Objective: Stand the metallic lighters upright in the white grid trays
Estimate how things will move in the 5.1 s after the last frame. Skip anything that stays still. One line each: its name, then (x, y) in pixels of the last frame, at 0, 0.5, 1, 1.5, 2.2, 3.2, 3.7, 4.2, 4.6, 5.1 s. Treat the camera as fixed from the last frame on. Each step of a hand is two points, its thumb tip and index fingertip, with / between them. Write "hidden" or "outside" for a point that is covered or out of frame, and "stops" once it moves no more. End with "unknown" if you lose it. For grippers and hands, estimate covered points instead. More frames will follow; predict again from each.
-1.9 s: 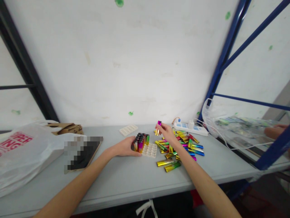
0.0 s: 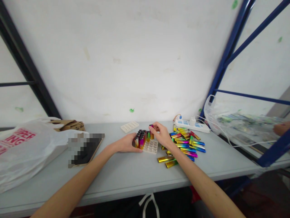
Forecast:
purple and gold metallic lighter: (152, 132) (149, 137) (148, 137) (148, 138) (148, 138) (148, 138) (148, 138) hidden hidden hidden
purple and gold metallic lighter: hidden (163, 129) (163, 129) (160, 129) (161, 126) (158, 130) (156, 130) (149, 137) (149, 139) (148, 139)
right hand: (149, 127)/(152, 130) (146, 137)/(147, 134) (146, 136)/(147, 131) (162, 131)/(160, 130) (158, 121)/(158, 128) (152, 126)/(156, 134) (150, 127)/(152, 132) (146, 134)/(147, 134) stops

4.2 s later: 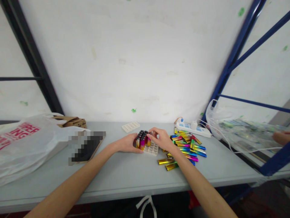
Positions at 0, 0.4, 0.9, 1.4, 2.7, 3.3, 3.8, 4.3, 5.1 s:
green and gold metallic lighter: (166, 161) (166, 161) (166, 161) (166, 161) (166, 161) (166, 161) (166, 161) (162, 137) (158, 129)
right hand: (147, 135)/(148, 135) (147, 136)/(148, 135) (147, 136)/(148, 135) (147, 136)/(149, 135) (147, 136)/(146, 135) (147, 137)/(146, 137) (159, 152)/(159, 152) (161, 139)/(157, 135) (153, 126)/(157, 135)

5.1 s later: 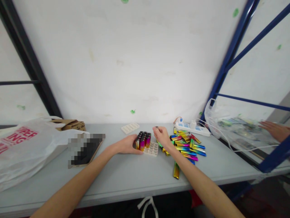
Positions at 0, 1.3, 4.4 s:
green and gold metallic lighter: (158, 130) (154, 136) (148, 143)
green and gold metallic lighter: (176, 170) (176, 170) (160, 128)
right hand: (152, 127)/(157, 135) (147, 135)/(148, 136) (155, 125)/(157, 132)

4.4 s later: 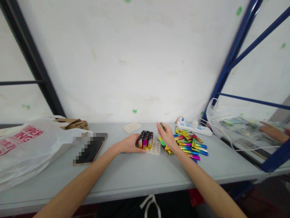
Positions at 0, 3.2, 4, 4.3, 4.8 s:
green and gold metallic lighter: (162, 127) (149, 145) stops
green and gold metallic lighter: hidden (163, 138) (160, 129) stops
right hand: (157, 124)/(159, 131) (159, 139)/(160, 138) (157, 132)/(159, 129) (159, 129)/(161, 126) (161, 125)/(159, 130)

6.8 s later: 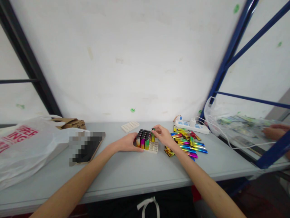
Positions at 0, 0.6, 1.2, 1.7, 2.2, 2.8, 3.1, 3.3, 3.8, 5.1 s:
purple and gold metallic lighter: hidden hidden (163, 138) (164, 129) (162, 127) (160, 128) (162, 128) (161, 130) (162, 132) (158, 130)
right hand: (152, 131)/(153, 130) (152, 137)/(152, 134) (160, 137)/(160, 136) (159, 126)/(161, 127) (157, 126)/(159, 129) (158, 125)/(156, 127) (162, 121)/(160, 127) (160, 122)/(160, 131) (161, 127)/(163, 134) (155, 126)/(154, 128)

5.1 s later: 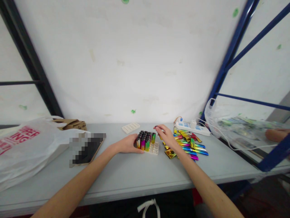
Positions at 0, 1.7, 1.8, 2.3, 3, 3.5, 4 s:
purple and gold metallic lighter: (158, 131) (153, 139) stops
green and gold metallic lighter: hidden (168, 127) (168, 126) (164, 130) (167, 131) (165, 133) (159, 137)
right hand: (156, 128)/(154, 129) (167, 127)/(166, 126) (166, 126)/(164, 126) (162, 126)/(160, 130) (166, 126)/(168, 134) (163, 126)/(165, 136) (157, 132)/(158, 133)

